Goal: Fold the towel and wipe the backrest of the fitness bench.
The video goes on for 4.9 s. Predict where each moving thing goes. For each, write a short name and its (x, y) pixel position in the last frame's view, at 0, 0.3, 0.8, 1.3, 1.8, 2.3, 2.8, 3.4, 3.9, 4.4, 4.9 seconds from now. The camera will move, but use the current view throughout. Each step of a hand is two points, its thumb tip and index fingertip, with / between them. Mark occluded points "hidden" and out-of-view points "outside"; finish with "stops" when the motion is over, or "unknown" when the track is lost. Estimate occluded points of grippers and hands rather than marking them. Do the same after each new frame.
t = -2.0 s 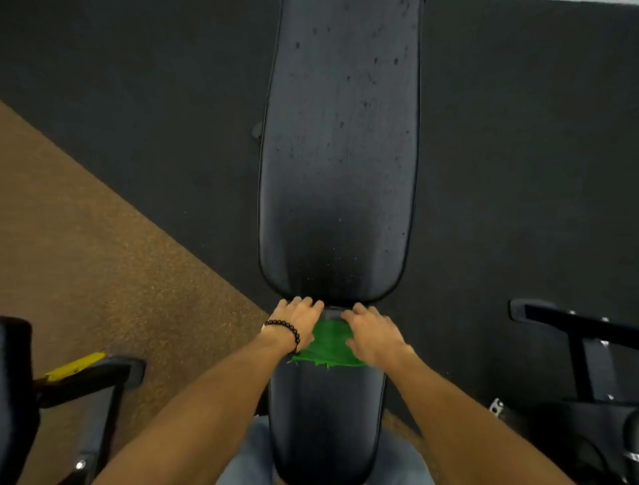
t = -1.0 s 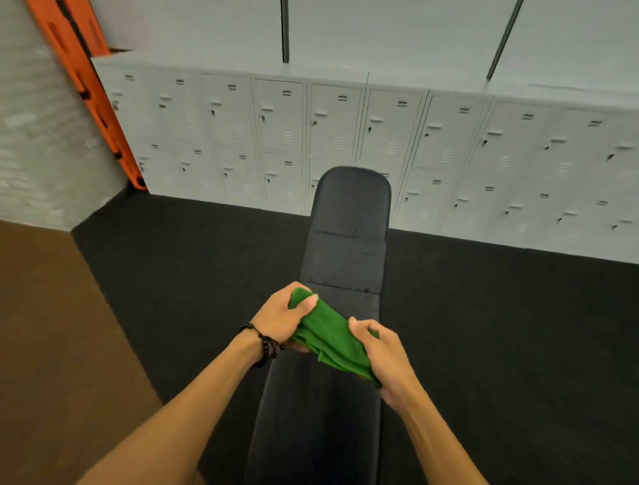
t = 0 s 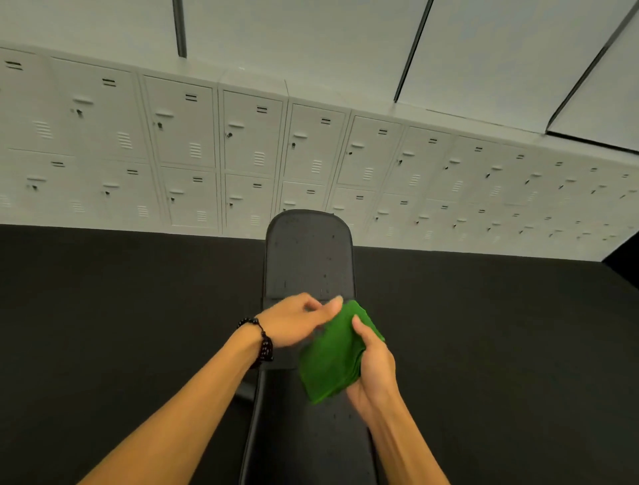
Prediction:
green towel: (336, 352) (390, 329) (394, 341) (356, 285) (354, 276) (349, 257) (353, 297) (327, 299) (301, 299) (334, 295) (344, 255)
left hand: (344, 298)/(332, 319) (392, 314)/(384, 314) (378, 308)/(379, 307) (304, 257)/(295, 247) (309, 239)/(276, 220) (313, 251)/(277, 219) stops
right hand: (349, 321)/(338, 317) (395, 305)/(386, 304) (407, 316)/(381, 321) (359, 278)/(353, 278) (355, 279)/(354, 266) (346, 261)/(346, 248) (344, 302)/(348, 291) (318, 299)/(321, 297) (295, 298)/(298, 292) (328, 297)/(330, 289) (339, 252)/(345, 245)

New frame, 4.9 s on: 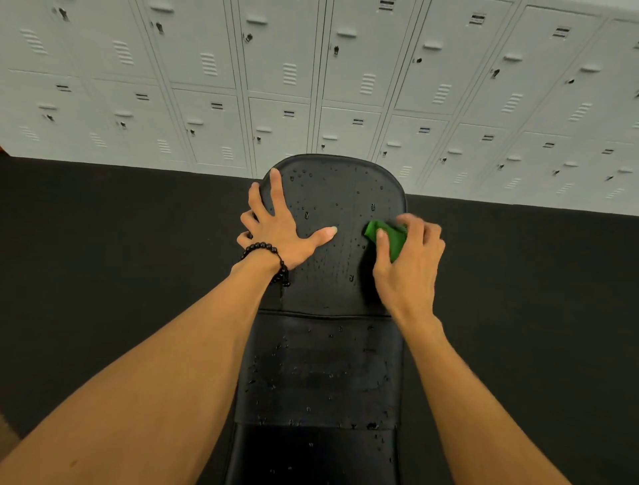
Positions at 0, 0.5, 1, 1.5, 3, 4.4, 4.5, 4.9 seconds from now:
green towel: (389, 241) (401, 229) (408, 247) (383, 172) (359, 165) (350, 169) (369, 155) (332, 160)
right hand: (380, 236)/(395, 222) (403, 243)/(415, 216) (409, 248)/(416, 223) (370, 149)/(363, 154) (340, 148)/(332, 144) (354, 182)/(346, 163) (372, 153)/(367, 146) (298, 137)/(305, 156)

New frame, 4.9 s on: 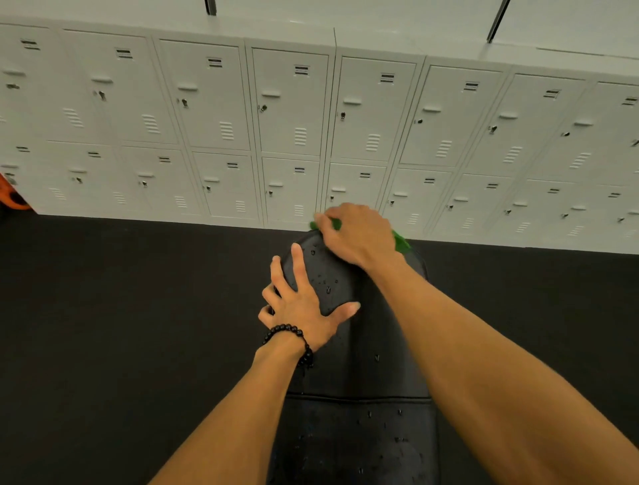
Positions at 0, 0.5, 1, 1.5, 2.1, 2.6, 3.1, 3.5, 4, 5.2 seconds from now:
green towel: (351, 232) (405, 255) (390, 235) (376, 232) (378, 227) (410, 233) (423, 271) (436, 334) (411, 309) (279, 266)
left hand: (359, 303)/(293, 246) (360, 303)/(295, 244) (359, 304)/(295, 245) (359, 304)/(294, 245) (358, 305)/(294, 245) (358, 305)/(294, 245) (358, 305)/(295, 244) (358, 306)/(296, 244) (360, 305)/(295, 245) (229, 255)/(248, 268)
right hand: (319, 213)/(324, 228) (407, 220)/(404, 248) (371, 211)/(375, 237) (350, 211)/(353, 229) (378, 223)/(371, 227) (411, 225)/(402, 232) (417, 273)/(417, 256) (431, 328)/(425, 323) (406, 326)/(405, 300) (270, 230)/(261, 214)

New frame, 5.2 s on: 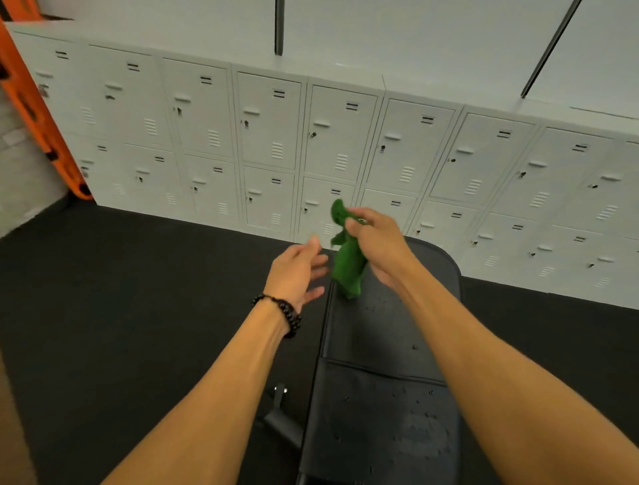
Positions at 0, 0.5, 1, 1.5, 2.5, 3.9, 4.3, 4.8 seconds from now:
green towel: (348, 253) (325, 247) (358, 259) (341, 260) (348, 298) (329, 322) (333, 342) (356, 366)
left hand: (320, 236)/(326, 250) (343, 220)/(327, 226) (357, 247)/(352, 241) (333, 247)/(324, 254) (344, 300)/(347, 277) (332, 307)/(328, 318) (331, 345)/(328, 329) (359, 373)/(362, 364)
right hand: (346, 223)/(339, 211) (424, 239)/(421, 228) (405, 253)/(415, 237) stops

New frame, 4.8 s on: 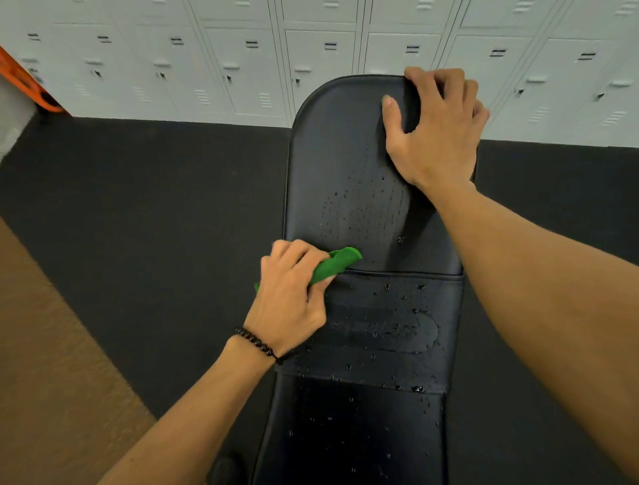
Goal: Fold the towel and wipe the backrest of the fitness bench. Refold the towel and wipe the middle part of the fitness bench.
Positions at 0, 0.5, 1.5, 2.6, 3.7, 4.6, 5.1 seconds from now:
green towel: (321, 268) (334, 270) (441, 277) (454, 287) (552, 352) (437, 386) (404, 353)
left hand: (326, 275)/(329, 265) (337, 279)/(338, 268) (435, 284)/(435, 277) (446, 262)/(465, 249) (569, 440)/(544, 341) (397, 290)/(389, 266) (373, 376)/(377, 268)
right hand: (393, 101)/(412, 76) (442, 148)/(469, 119) (518, 262)/(459, 265) (509, 270)/(477, 272) (622, 246)/(507, 290) (484, 357)/(496, 308) (432, 413)/(432, 325)

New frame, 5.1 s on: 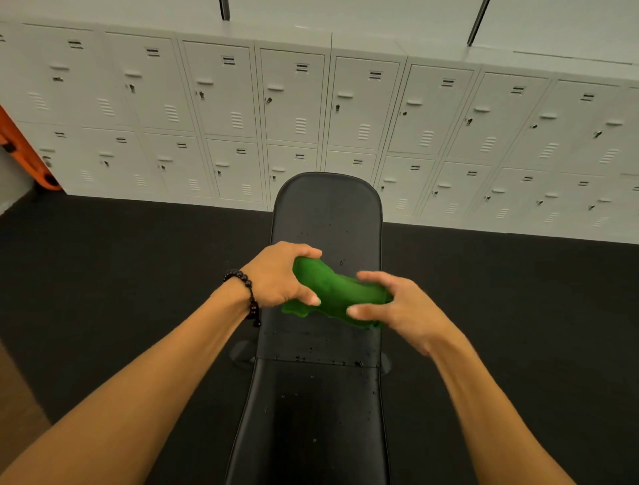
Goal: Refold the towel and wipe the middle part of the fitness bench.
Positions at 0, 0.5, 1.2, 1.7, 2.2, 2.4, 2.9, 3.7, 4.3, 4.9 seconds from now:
green towel: (335, 293) (328, 283) (354, 246) (345, 199) (363, 195) (343, 249) (378, 246) (347, 180) (291, 264) (314, 273)
left hand: (320, 302)/(322, 255) (342, 265)/(343, 266) (283, 217)/(271, 208) (279, 215)/(264, 204) (288, 218)/(274, 201) (290, 218)/(273, 200) (290, 219)/(273, 201) (284, 217)/(268, 202) (222, 242)/(229, 259) (255, 235)/(257, 223)
right hand: (348, 315)/(350, 281) (314, 324)/(343, 246) (342, 256)/(356, 237) (337, 199)/(343, 183) (361, 196)/(363, 181) (345, 259)/(337, 232) (378, 239)/(380, 238) (338, 176)/(342, 171) (274, 278)/(263, 268) (310, 282)/(289, 267)

